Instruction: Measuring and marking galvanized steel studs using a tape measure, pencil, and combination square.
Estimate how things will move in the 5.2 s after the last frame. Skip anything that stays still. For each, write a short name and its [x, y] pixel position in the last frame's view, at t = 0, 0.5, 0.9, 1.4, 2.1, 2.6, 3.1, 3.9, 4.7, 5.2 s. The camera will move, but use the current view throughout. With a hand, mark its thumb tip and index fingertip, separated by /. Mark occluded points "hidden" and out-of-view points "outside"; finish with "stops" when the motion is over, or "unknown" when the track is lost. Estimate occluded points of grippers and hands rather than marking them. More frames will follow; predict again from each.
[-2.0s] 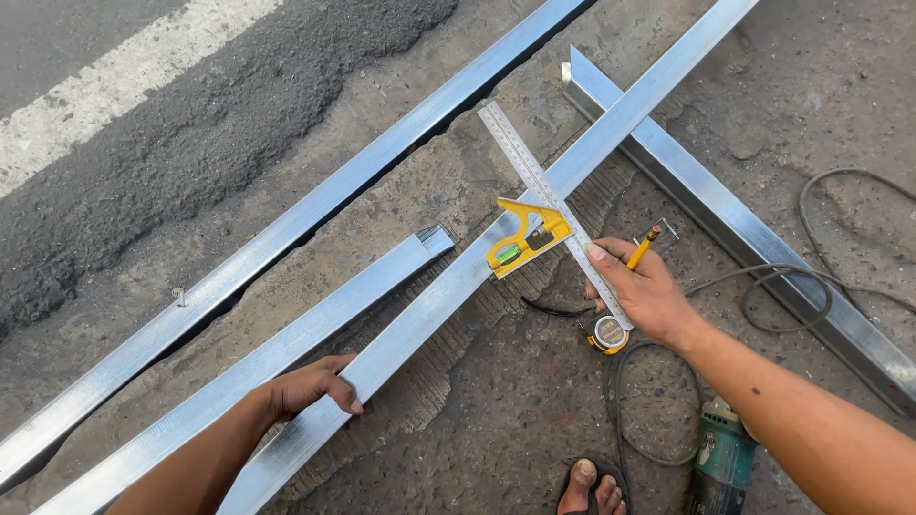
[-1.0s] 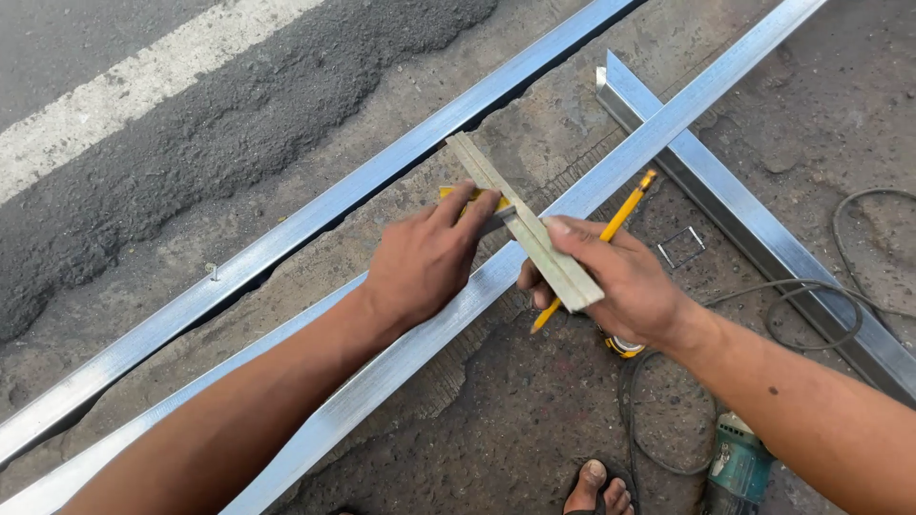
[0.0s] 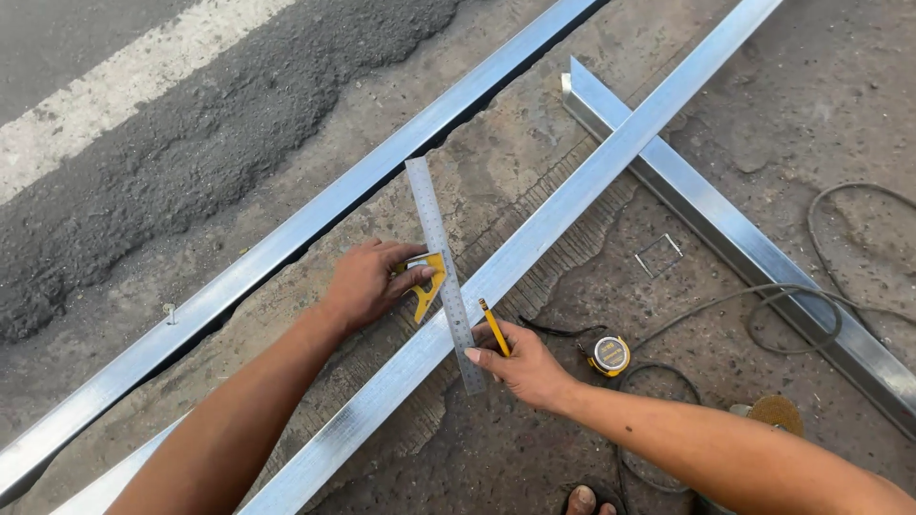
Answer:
yellow combination square: [441, 278] [453, 278] [458, 283] [455, 288] [455, 283] [457, 286] [459, 293] [457, 289] stops
yellow pencil: [497, 333] [506, 341] [492, 346] [539, 295] [529, 213] [529, 217] [524, 215] [520, 217] [529, 311] [522, 320]
left hand: [432, 270]/[423, 253] [447, 266]/[438, 252] [470, 316]/[461, 265] [471, 373]/[468, 311] [476, 353]/[470, 312] [476, 351]/[469, 310] [476, 360]/[471, 315] [476, 353]/[471, 310] stops
right hand: [471, 353]/[476, 343] [476, 347]/[484, 345] [468, 359]/[480, 363] [510, 306]/[505, 319] [517, 216]/[513, 206] [518, 217]/[517, 210] [514, 222]/[514, 209] [506, 219]/[508, 211] [516, 315]/[504, 294] [510, 323]/[495, 300]

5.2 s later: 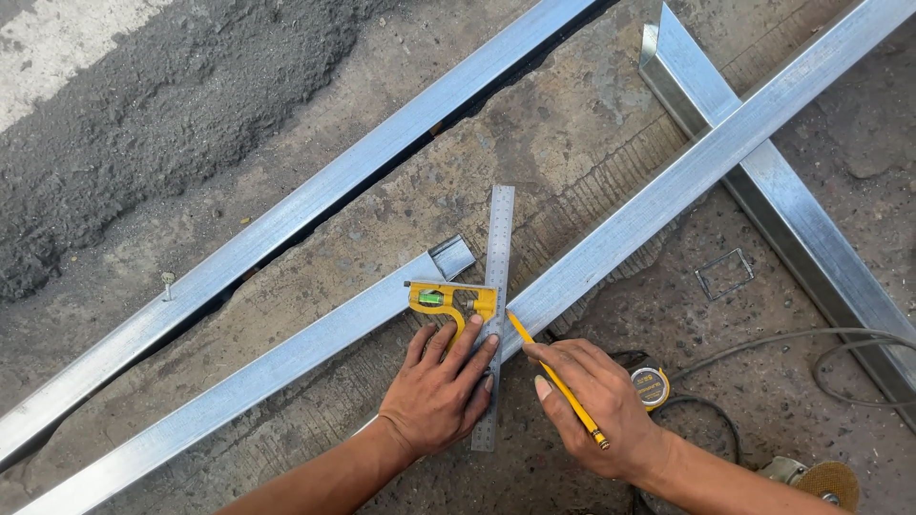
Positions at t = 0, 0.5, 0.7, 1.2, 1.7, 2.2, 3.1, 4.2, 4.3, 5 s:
long galvanized steel stud: [555, 289] [557, 289] [557, 289] [558, 287] [538, 305] [536, 306] [532, 308] [551, 283] stops
yellow pencil: [557, 379] [557, 383] [555, 380] [578, 324] [527, 203] [523, 200] [522, 199] [581, 339] [582, 339] [576, 345]
right hand: [541, 381]/[526, 347] [544, 384]/[527, 351] [541, 386]/[526, 353] [562, 330]/[550, 296] [507, 213]/[506, 183] [501, 210]/[507, 181] [501, 211]/[507, 181] [534, 321]/[531, 314] stops

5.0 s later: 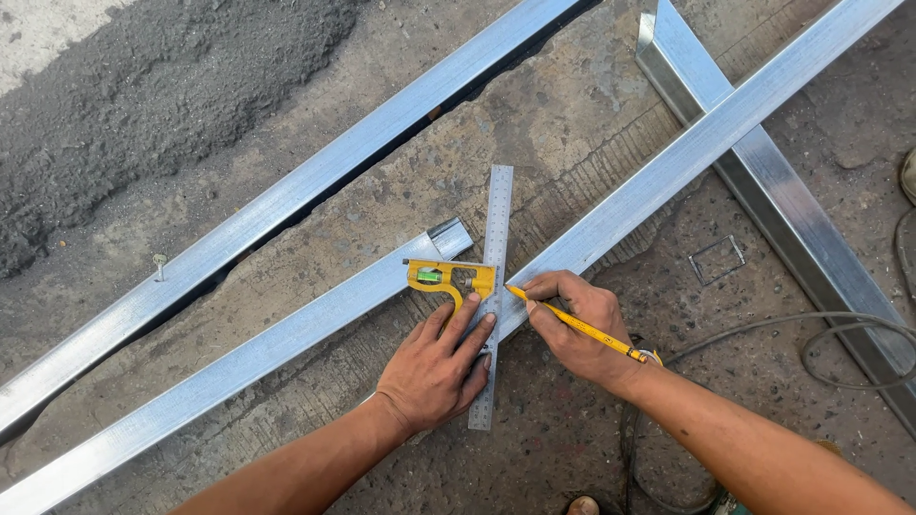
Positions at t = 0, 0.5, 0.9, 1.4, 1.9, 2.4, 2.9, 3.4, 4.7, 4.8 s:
long galvanized steel stud: [555, 263] [552, 264] [551, 266] [552, 268] [551, 269] [551, 272] [550, 272] [549, 273] [536, 314] [536, 315]
yellow combination square: [479, 282] [479, 282] [478, 281] [479, 281] [479, 282] [480, 282] [479, 281] [477, 282] [589, 171] [579, 172]
yellow pencil: [575, 323] [575, 328] [571, 342] [572, 380] [564, 342] [561, 366] [565, 350] [556, 401] [639, 268] [637, 266]
left hand: [490, 363]/[490, 318] [489, 363]/[491, 317] [490, 362]/[492, 317] [491, 362]/[491, 316] [490, 362]/[492, 316] [490, 362]/[492, 317] [490, 363]/[491, 316] [491, 364]/[490, 316] [425, 459]/[406, 413] [428, 460]/[404, 416]
right hand: [531, 302]/[529, 294] [531, 306]/[531, 302] [531, 321]/[529, 317] [532, 362]/[530, 358] [531, 320]/[526, 300] [528, 344]/[525, 326] [532, 331]/[530, 309] [522, 383]/[519, 370] [609, 264]/[603, 269] [608, 261]/[602, 268]

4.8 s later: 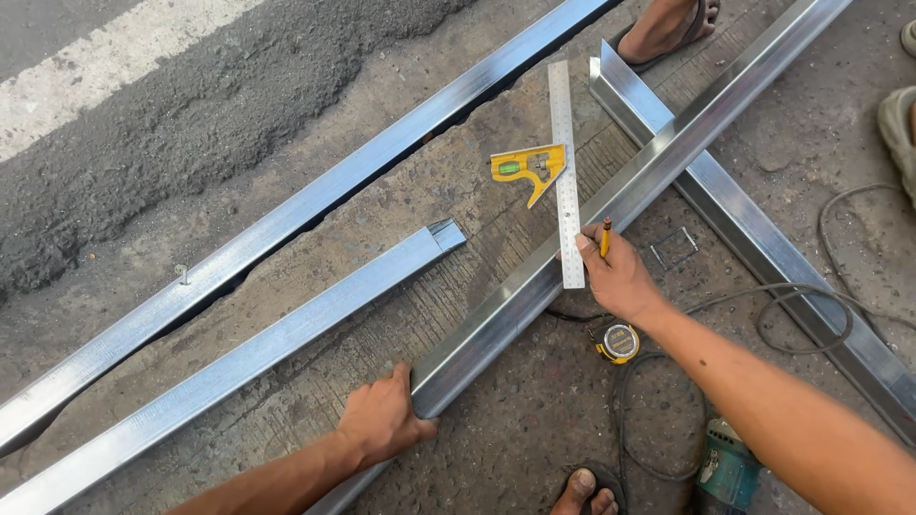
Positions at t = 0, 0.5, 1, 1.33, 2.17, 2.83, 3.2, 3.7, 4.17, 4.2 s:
long galvanized steel stud: [524, 293] [531, 293] [552, 248] [543, 241] [518, 225] [525, 235] [531, 234] [528, 245] [537, 241] [540, 242]
yellow combination square: [551, 167] [548, 187] [590, 194] [619, 219] [636, 204] [659, 185] [689, 189] [680, 219] stops
yellow pencil: [604, 242] [609, 244] [631, 277] [640, 305] [658, 296] [683, 276] [718, 282] [713, 303] stops
left hand: [434, 428]/[410, 392] [435, 429]/[414, 392] [441, 411]/[407, 342] [423, 411]/[397, 346] [386, 384]/[372, 325] [378, 395]/[374, 342] [382, 411]/[375, 340] [383, 410]/[379, 371] [393, 410]/[362, 362] [395, 411]/[361, 361]
right hand: [580, 238]/[576, 248] [582, 245]/[574, 254] [618, 264]/[602, 268] [630, 294]/[624, 289] [648, 279]/[636, 279] [665, 258]/[649, 257] [687, 267]/[681, 270] [691, 287]/[675, 286] [696, 288]/[682, 283] [697, 288]/[683, 282]

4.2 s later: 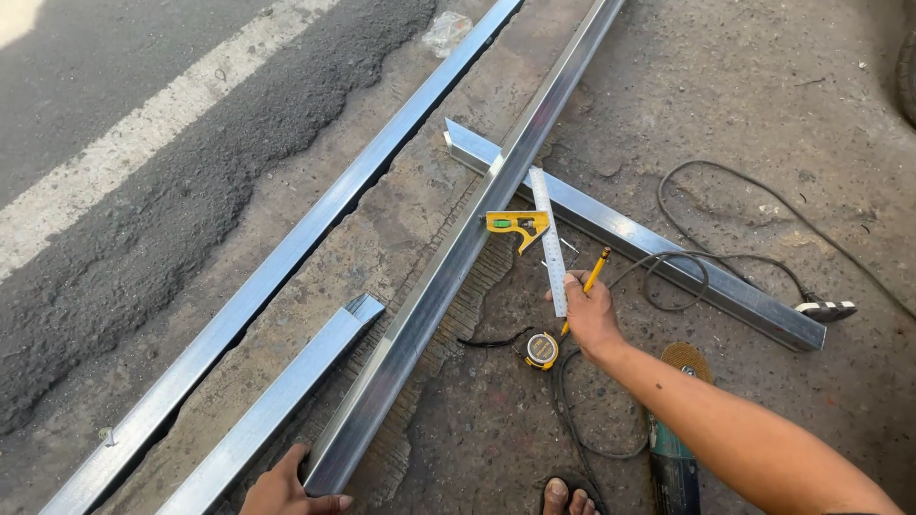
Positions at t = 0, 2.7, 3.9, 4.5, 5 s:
long galvanized steel stud: [442, 285] [447, 280] [456, 321] [438, 334] [438, 334]
yellow combination square: [534, 229] [527, 247] hidden [444, 315] [372, 293]
yellow pencil: [588, 285] [553, 303] hidden [533, 200] [464, 303]
left hand: [353, 486]/[312, 451] [374, 493]/[345, 425] outside/[342, 488] [426, 367]/[382, 306] [315, 229]/[394, 279]
right hand: [567, 278]/[558, 278] [533, 300]/[537, 312] unknown

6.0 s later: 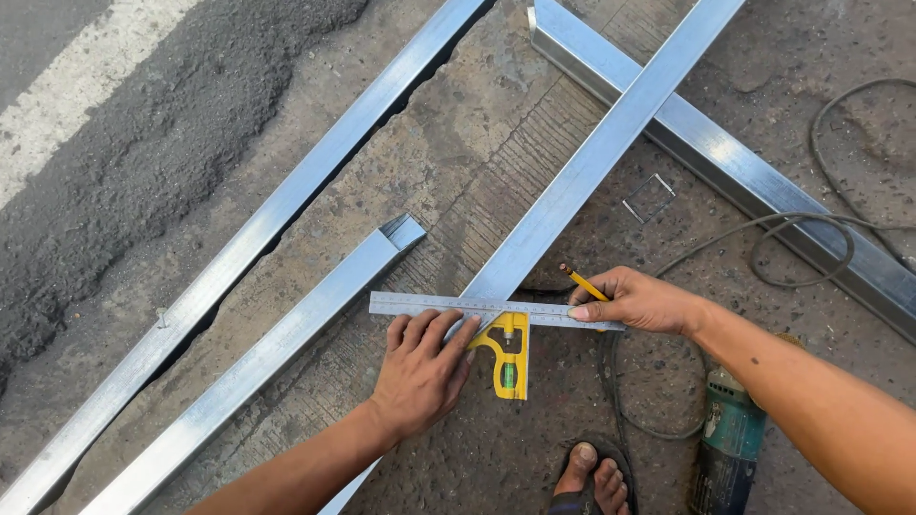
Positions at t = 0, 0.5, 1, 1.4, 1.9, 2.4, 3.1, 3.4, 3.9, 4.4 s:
right hand: [575, 315]/[571, 324] [570, 304]/[569, 319] [562, 297]/[563, 309] [562, 297]/[563, 309] [555, 299]/[555, 312] stops

